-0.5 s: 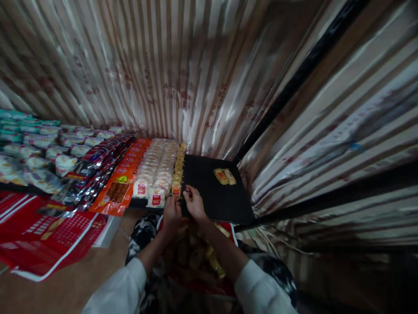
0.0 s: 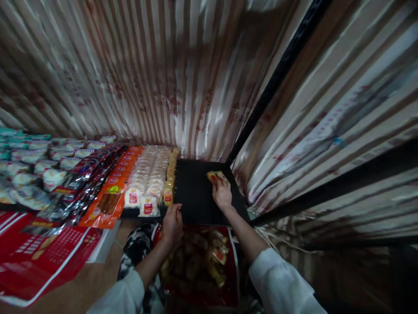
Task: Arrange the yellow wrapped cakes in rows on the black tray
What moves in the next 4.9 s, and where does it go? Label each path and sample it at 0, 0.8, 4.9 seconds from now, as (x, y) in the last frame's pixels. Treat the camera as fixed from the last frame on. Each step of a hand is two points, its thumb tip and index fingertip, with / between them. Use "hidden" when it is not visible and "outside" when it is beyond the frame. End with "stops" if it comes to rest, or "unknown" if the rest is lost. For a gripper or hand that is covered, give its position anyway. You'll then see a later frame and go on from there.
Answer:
left hand: (176, 212)/(181, 206) (175, 211)/(179, 201) (176, 206)/(172, 191)
right hand: (215, 186)/(214, 177) (192, 174)/(191, 169) unknown

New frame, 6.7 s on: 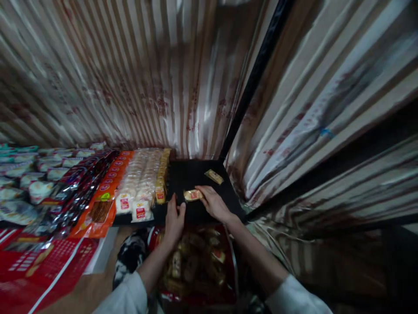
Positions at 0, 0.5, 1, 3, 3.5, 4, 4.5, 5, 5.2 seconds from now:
yellow wrapped cake: (193, 194) (194, 193) (188, 173) (173, 157) stops
yellow wrapped cake: (214, 176) (214, 176) (214, 176) (210, 180) (197, 190) (188, 182) (185, 174) (182, 167) (179, 164)
left hand: (183, 204)/(176, 194) (195, 199)/(193, 199) (186, 183)/(181, 180) (195, 183)/(192, 177) (197, 194)/(195, 189) (186, 185)/(187, 184) (180, 179)/(178, 176) (179, 168)/(180, 163) (177, 166)/(177, 161)
right hand: (202, 198)/(194, 188) (203, 191)/(201, 189) (187, 173)/(187, 173) (213, 186)/(210, 178) (196, 190)/(195, 186) (188, 184)/(188, 181) (186, 175)/(187, 174) (183, 174)/(181, 172) (178, 173)/(177, 168)

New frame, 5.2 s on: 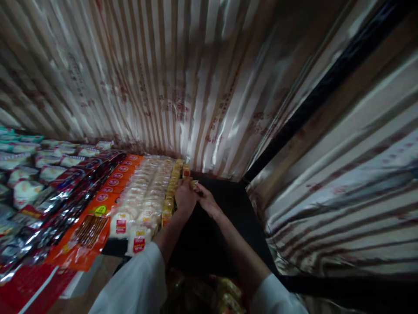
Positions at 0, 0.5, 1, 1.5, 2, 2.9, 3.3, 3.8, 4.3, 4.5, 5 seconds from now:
yellow wrapped cake: (193, 184) (188, 174) (185, 176) stops
yellow wrapped cake: hidden hidden hidden hidden hidden (193, 300) outside outside (210, 260) (204, 237) (189, 189)
left hand: (190, 185)/(191, 178) (191, 198)/(190, 182) (193, 194)/(188, 181) (192, 194)/(188, 180) (190, 209)/(194, 199) outside/(191, 304) (200, 305)/(197, 286) (205, 298)/(204, 295) (203, 269)/(199, 270) (200, 252)/(197, 250) (189, 205)/(189, 198)
right hand: (191, 194)/(190, 186) (190, 177)/(190, 175) (186, 177)/(188, 172) (185, 178)/(187, 174) (197, 191)/(196, 186) (206, 301)/(199, 285) outside (230, 306)/(221, 303) (211, 268)/(213, 255) (207, 242)/(208, 233) (191, 192)/(191, 189)

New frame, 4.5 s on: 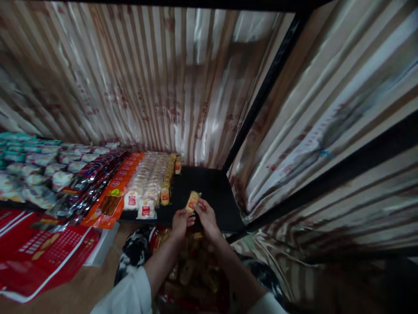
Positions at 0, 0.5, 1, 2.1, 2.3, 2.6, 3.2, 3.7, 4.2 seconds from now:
yellow wrapped cake: (192, 201) (182, 175) (180, 173) (179, 170) stops
yellow wrapped cake: hidden hidden hidden hidden hidden hidden (172, 244) (172, 241) (180, 232)
left hand: (190, 212)/(187, 211) (182, 184)/(182, 180) (181, 178)/(182, 175) (179, 178)/(181, 174) (180, 182)/(182, 179) (181, 202)/(185, 201) (166, 249)/(167, 236) (169, 253)/(168, 240) (179, 241)/(176, 231)
right hand: (193, 204)/(195, 201) (184, 177)/(184, 175) (180, 173)/(180, 170) (181, 174)/(184, 169) (182, 178)/(184, 174) (184, 197)/(180, 192) (178, 244)/(174, 237) (180, 241)/(178, 233) (181, 237)/(181, 229)

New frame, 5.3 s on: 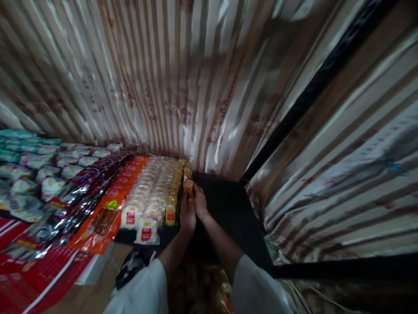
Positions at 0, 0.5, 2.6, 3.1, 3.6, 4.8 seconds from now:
yellow wrapped cake: hidden hidden (188, 287) (187, 286) (191, 268) (184, 189)
left hand: (189, 200)/(187, 193) (189, 195)/(187, 188) (190, 309)/(185, 280) (186, 289)/(185, 282) (190, 258)/(189, 267) (190, 202)/(189, 195)
right hand: (190, 191)/(190, 183) (188, 187)/(189, 179) (194, 286)/(188, 277) (197, 291)/(193, 274) (199, 275)/(198, 270) (191, 199)/(188, 190)

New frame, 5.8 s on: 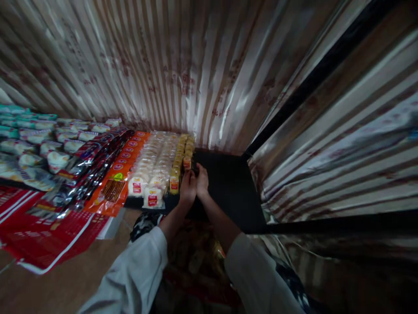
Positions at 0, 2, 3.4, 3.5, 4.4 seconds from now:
yellow wrapped cake: hidden (182, 242) (190, 175) (188, 170) (186, 170)
right hand: (194, 173)/(196, 165) (191, 237)/(186, 233) (193, 179)/(193, 175) (192, 174)/(191, 169) (191, 176)/(192, 169)

